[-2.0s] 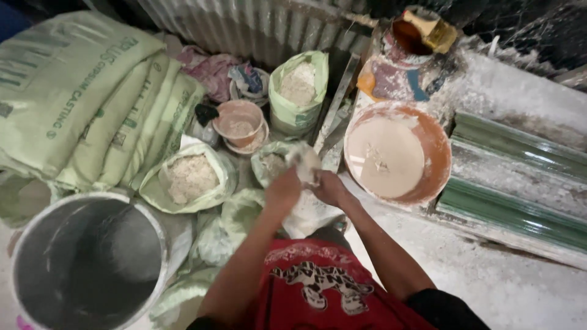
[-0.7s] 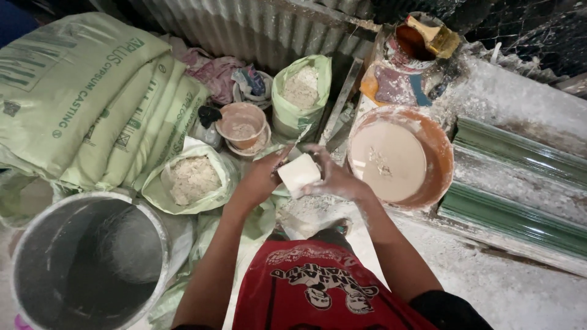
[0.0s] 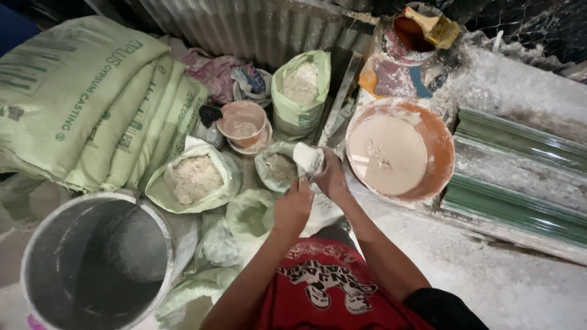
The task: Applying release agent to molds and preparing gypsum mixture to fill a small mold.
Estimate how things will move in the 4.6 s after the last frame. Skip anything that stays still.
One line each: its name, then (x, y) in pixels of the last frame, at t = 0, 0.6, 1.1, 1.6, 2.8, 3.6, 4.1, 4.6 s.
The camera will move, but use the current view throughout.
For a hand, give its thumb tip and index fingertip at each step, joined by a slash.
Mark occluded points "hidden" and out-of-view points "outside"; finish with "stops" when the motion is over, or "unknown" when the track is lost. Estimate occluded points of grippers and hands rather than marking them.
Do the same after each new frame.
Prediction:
white plastic scoop cup: (308, 159) (309, 174) (316, 176) (320, 177) (309, 155) (316, 160) (314, 158) (319, 158)
metal putty scraper: (301, 179) (287, 163) (289, 180) (293, 175) (310, 184) (311, 179) (314, 177) (291, 192)
left hand: (307, 191)/(298, 179) (294, 189)/(283, 178) (299, 194)/(294, 192) (299, 200)/(290, 196) (314, 212)/(308, 196) (312, 200)/(304, 188) (315, 202)/(307, 187) (284, 173)/(283, 171)
right hand: (304, 176)/(314, 152) (304, 183)/(318, 162) (307, 189)/(325, 176) (314, 193)/(325, 165) (326, 142)/(322, 138) (326, 148)/(320, 149) (329, 150)/(325, 146) (333, 156)/(324, 139)

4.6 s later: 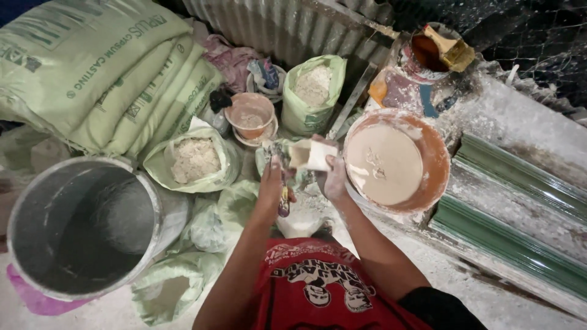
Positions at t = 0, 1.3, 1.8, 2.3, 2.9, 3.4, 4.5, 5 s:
white plastic scoop cup: (314, 155) (300, 153) (295, 149) (299, 151) (303, 148) (297, 142) (280, 140) (303, 142)
metal putty scraper: (282, 183) (300, 169) (289, 166) (298, 173) (302, 170) (297, 161) (276, 160) (284, 174)
left hand: (277, 163)/(277, 162) (306, 188)/(299, 172) (293, 176)/(291, 173) (295, 169)/(294, 167) (301, 197)/(298, 185) (298, 172)/(295, 156) (281, 160)/(280, 155) (287, 186)/(277, 175)
right hand: (327, 155)/(322, 137) (320, 138)/(303, 143) (286, 139)/(302, 140) (327, 136)/(300, 131) (322, 129)/(309, 128) (307, 122)/(298, 119) (308, 124)/(297, 126) (329, 124)/(306, 125)

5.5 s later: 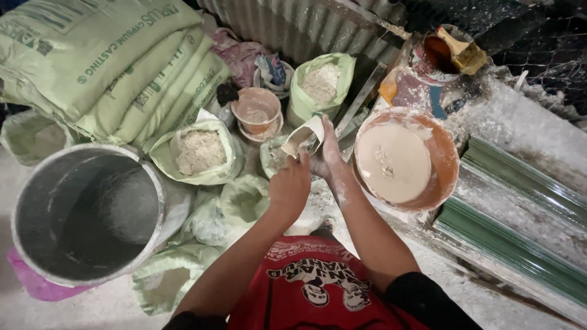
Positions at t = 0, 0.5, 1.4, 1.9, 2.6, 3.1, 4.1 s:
metal putty scraper: (301, 150) (302, 146) (291, 144) (300, 138) (280, 132) (264, 128) (277, 108)
left hand: (300, 168)/(300, 158) (300, 159)/(299, 158) (299, 153)/(300, 150) (296, 145)/(296, 151) (308, 152)/(304, 144) (263, 147)/(257, 144) (283, 147)/(271, 143)
right hand: (330, 116)/(312, 128) (329, 112)/(310, 124) (331, 118)/(313, 123) (333, 114)/(313, 120) (334, 114)/(320, 120) (293, 135)/(315, 100) (288, 155)/(319, 112)

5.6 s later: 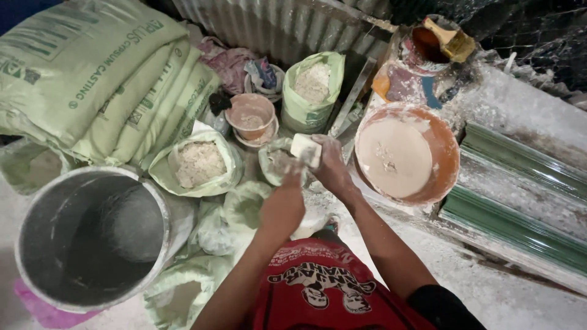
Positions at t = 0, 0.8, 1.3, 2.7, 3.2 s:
white plastic scoop cup: (305, 149) (316, 140) (317, 143) (307, 148) (312, 146)
metal putty scraper: (302, 162) (311, 152) (308, 154) (296, 182) (295, 166)
left hand: (296, 196)/(300, 172) (309, 175)/(305, 167) (310, 167)/(307, 168) (295, 143)/(297, 143) (295, 189)/(303, 173)
right hand: (307, 162)/(313, 137) (305, 158)/(324, 135) (309, 154)/(323, 138) (319, 165)/(320, 146) (335, 142)/(328, 141)

